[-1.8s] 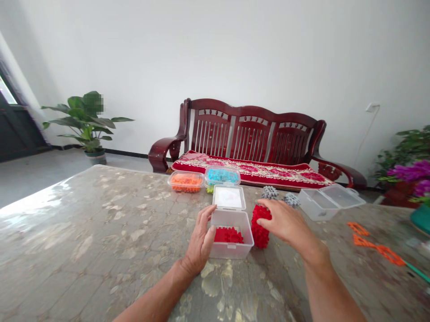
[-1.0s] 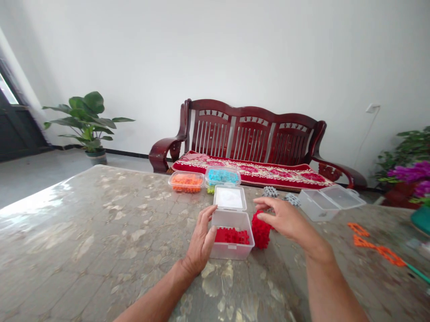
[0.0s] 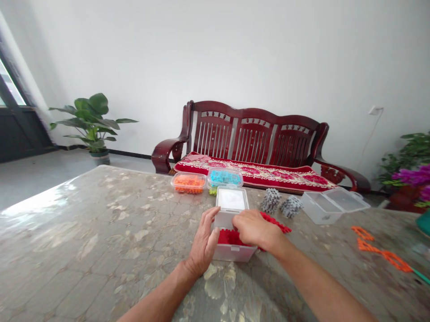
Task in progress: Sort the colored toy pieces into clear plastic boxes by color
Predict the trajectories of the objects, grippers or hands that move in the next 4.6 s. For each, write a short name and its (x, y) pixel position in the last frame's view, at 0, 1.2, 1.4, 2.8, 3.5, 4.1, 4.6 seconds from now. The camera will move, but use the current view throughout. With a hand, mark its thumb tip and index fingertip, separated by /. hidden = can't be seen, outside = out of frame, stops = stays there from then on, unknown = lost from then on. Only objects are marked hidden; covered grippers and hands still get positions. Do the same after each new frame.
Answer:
red waffle block: hidden hidden hidden hidden (264, 220) (265, 222) (234, 225)
right hand: (242, 230)/(237, 231) (270, 227)/(264, 212) (266, 223)/(258, 208) (255, 226)/(246, 208) (265, 221)/(259, 209) (269, 230)/(262, 216) (241, 233)/(230, 216)

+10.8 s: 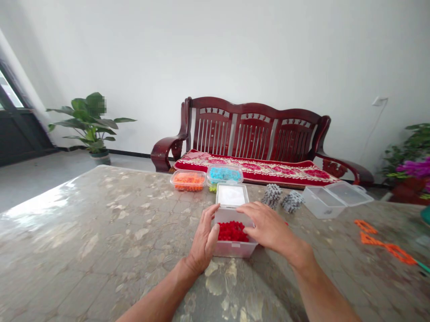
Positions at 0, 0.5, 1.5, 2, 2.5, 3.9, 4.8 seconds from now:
red waffle block: hidden hidden hidden (275, 217) hidden (226, 226) (223, 221)
right hand: (247, 225)/(235, 212) (269, 228)/(262, 210) (260, 211)/(250, 200) (282, 225)/(273, 214) unknown

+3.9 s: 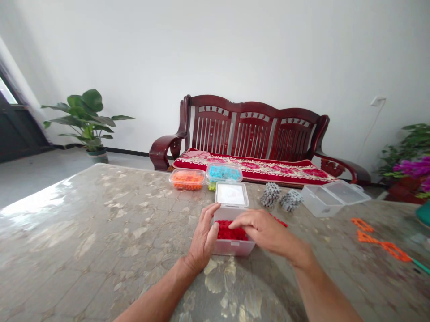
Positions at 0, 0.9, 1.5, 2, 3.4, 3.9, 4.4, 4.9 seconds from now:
red waffle block: hidden hidden hidden hidden hidden (263, 219) (251, 211) (237, 227)
left hand: (216, 222)/(220, 206) (216, 222)/(220, 206) (216, 221)/(218, 204) (215, 219)/(216, 204) (215, 219)/(218, 204) (217, 224)/(225, 213) (217, 223)/(222, 209) (216, 223)/(222, 210)
right hand: (246, 226)/(229, 230) (252, 212)/(240, 211) (231, 223)/(224, 220) (238, 215)/(230, 217) (241, 214)/(238, 217) (265, 227)/(258, 209) (255, 219)/(246, 203) (252, 219)/(239, 220)

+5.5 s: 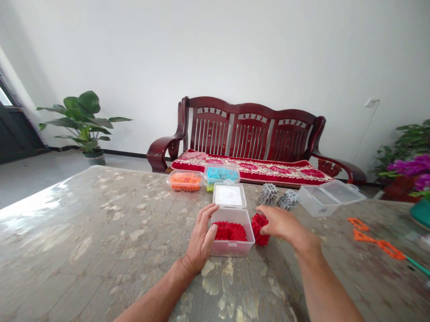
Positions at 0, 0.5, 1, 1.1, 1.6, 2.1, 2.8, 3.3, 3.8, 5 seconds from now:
red waffle block: (259, 222) (239, 213) (220, 229) (221, 230) stops
red waffle block: hidden hidden (274, 222) (274, 222) (274, 222) (261, 219) (242, 215) (228, 222) (230, 227) hidden
right hand: (264, 231)/(256, 212) (245, 221)/(234, 203) (230, 233)/(218, 242) (234, 225)/(223, 230) (273, 214)/(265, 206) unknown

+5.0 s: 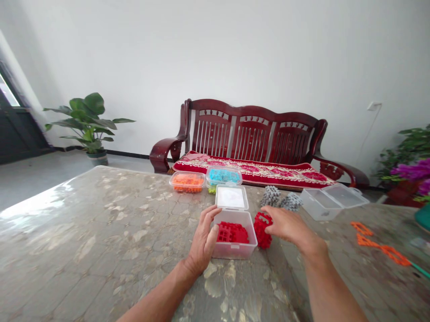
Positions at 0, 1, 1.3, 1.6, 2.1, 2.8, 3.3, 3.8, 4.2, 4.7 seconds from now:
red waffle block: (263, 221) (226, 226) hidden hidden hidden hidden hidden hidden hidden hidden
red waffle block: hidden hidden (262, 225) (261, 225) (249, 214) (238, 230) hidden hidden hidden hidden
red waffle block: hidden hidden hidden hidden hidden hidden (261, 226) (250, 216) (236, 231) (238, 231)
right hand: (270, 227)/(261, 212) (234, 224)/(225, 225) (261, 225)/(254, 210) (267, 233)/(256, 215) (254, 222)/(243, 202) (245, 224)/(236, 229) (268, 235)/(257, 218) (258, 225)/(245, 206) (244, 227)/(231, 231) (265, 222)/(255, 212)

